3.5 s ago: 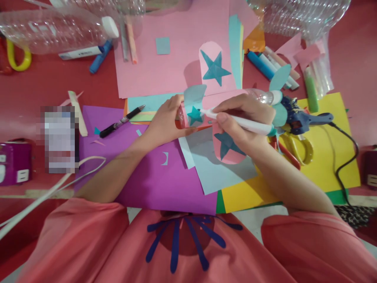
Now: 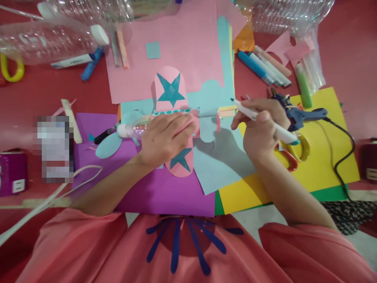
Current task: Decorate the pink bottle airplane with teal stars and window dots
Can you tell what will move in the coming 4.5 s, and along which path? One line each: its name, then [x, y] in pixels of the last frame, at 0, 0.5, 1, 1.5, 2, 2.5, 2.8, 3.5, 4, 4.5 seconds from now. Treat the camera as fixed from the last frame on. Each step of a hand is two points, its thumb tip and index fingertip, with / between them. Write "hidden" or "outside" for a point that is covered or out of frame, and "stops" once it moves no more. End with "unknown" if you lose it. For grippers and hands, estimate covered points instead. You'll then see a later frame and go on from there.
white marker with teal tip: [265, 122] [231, 144] [232, 145] [241, 144] [249, 144] [255, 144] [259, 144] [246, 146] [236, 152] [229, 154]
right hand: [257, 117]/[239, 109] [209, 139]/[207, 137] [211, 138]/[209, 137] [218, 133]/[217, 137] [223, 131]/[225, 136] unknown

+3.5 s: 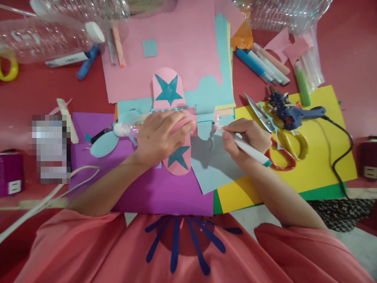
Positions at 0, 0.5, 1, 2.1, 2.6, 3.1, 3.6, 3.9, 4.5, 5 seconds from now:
white marker with teal tip: [244, 145] [234, 151] [227, 153] [235, 134] [236, 138] [233, 146] [238, 145] [237, 136] [235, 134] [241, 141]
right hand: [222, 133]/[224, 137] [214, 140]/[215, 145] [209, 144]/[209, 148] [214, 131]/[215, 126] [215, 132]/[213, 131] [210, 140]/[210, 140] [214, 139]/[212, 138] [216, 131]/[214, 128] [216, 130]/[215, 127] [218, 134]/[218, 133]

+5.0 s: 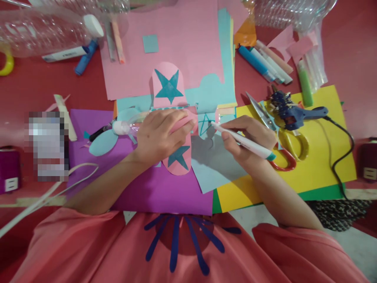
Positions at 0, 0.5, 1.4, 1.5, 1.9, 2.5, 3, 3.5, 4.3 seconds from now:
white marker with teal tip: [243, 141] [244, 148] [251, 154] [236, 147] [228, 142] [235, 149] [240, 152] [256, 151] [239, 136]
right hand: [219, 133]/[219, 132] [221, 137]/[224, 143] [222, 142]/[225, 147] [216, 142]/[219, 141] [209, 141]/[208, 138] [214, 140]/[216, 143] [219, 140]/[223, 146] [229, 139]/[231, 144] [219, 131]/[219, 129]

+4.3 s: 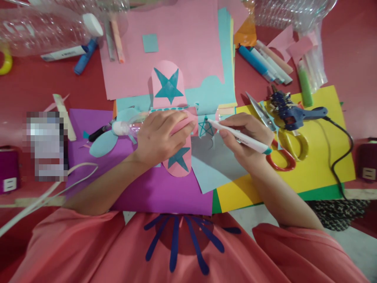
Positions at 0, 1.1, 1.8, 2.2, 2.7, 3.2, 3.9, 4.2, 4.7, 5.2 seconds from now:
right hand: [219, 131]/[219, 129] [220, 130]/[220, 128] [219, 132]/[218, 132] [220, 131]/[219, 130] [222, 132]/[221, 133] [216, 137]/[215, 138] [219, 134]/[217, 136] [220, 133]/[219, 134] stops

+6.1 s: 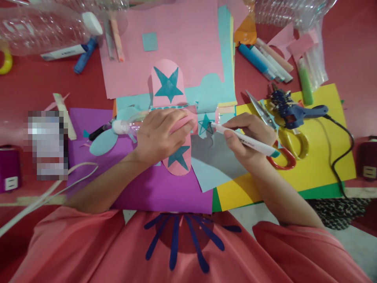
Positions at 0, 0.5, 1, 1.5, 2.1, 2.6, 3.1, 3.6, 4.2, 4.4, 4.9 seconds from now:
white marker with teal tip: [245, 140] [246, 140] [247, 141] [248, 140] [249, 140] [251, 139] [251, 138] [239, 143] [233, 146] stops
right hand: [223, 132]/[223, 134] [222, 131]/[222, 136] [225, 131]/[225, 133] [225, 130]/[224, 133] [226, 129]/[226, 131] [226, 128]/[227, 131] [228, 127]/[229, 130] [218, 136]/[219, 136] [212, 139]/[213, 141] stops

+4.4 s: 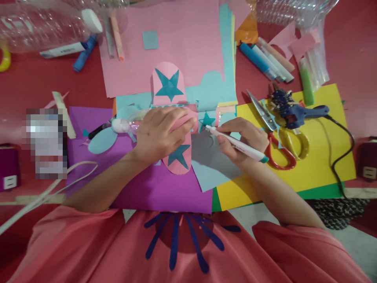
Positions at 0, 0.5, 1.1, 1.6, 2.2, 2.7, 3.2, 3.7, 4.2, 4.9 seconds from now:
white marker with teal tip: [237, 144] [235, 146] [235, 146] [234, 147] [239, 147] [236, 144] [234, 139] stops
right hand: [216, 137]/[217, 139] [215, 138]/[214, 140] [214, 138]/[214, 141] [214, 138]/[214, 141] [215, 138]/[217, 140] [216, 137]/[217, 139] [216, 136]/[212, 130] [214, 136]/[211, 133] stops

